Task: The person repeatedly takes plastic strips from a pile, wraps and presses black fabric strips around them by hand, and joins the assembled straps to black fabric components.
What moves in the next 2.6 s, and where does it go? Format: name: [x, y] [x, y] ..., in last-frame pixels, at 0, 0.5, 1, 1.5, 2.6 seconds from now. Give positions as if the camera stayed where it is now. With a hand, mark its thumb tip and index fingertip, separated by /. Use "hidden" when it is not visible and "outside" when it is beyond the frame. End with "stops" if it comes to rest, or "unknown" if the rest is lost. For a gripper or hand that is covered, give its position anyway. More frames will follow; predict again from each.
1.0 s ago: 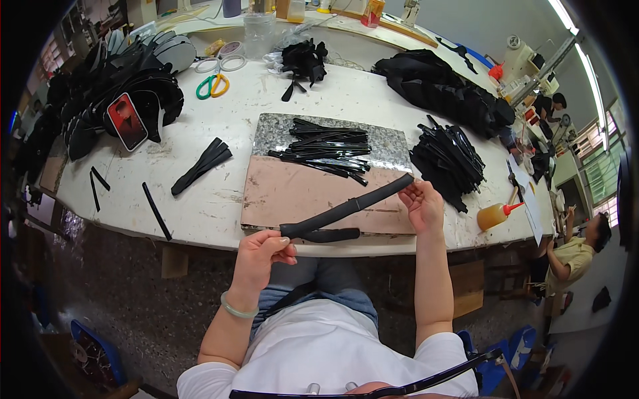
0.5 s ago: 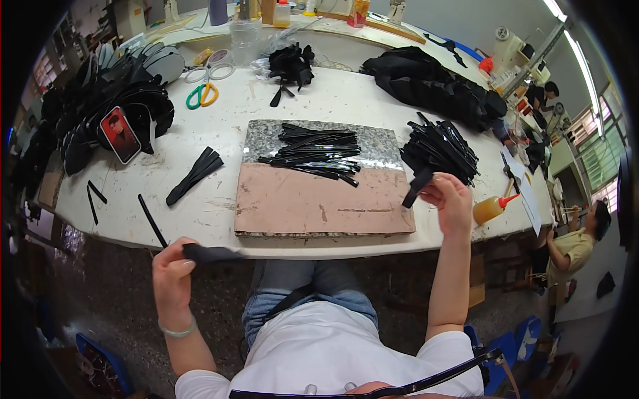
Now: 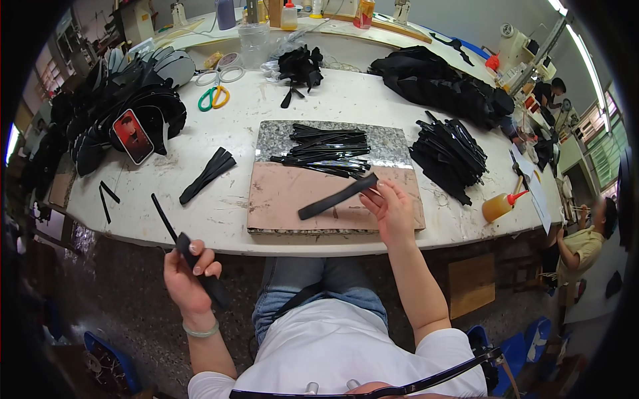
black fabric strip: [338, 198] [381, 208] [388, 210] [398, 208] [398, 208]
stack of black fabric strips: [203, 272] [298, 253] [331, 264] [337, 227] [318, 220]
left hand: [175, 250]/[187, 245] [301, 240]/[319, 235] [350, 255]/[362, 252] [319, 236]/[327, 232] [295, 146]/[297, 138]
right hand: [384, 184]/[375, 179] [420, 205]/[420, 197] [412, 221]/[416, 210] [365, 214]/[368, 199] [331, 111]/[329, 113]

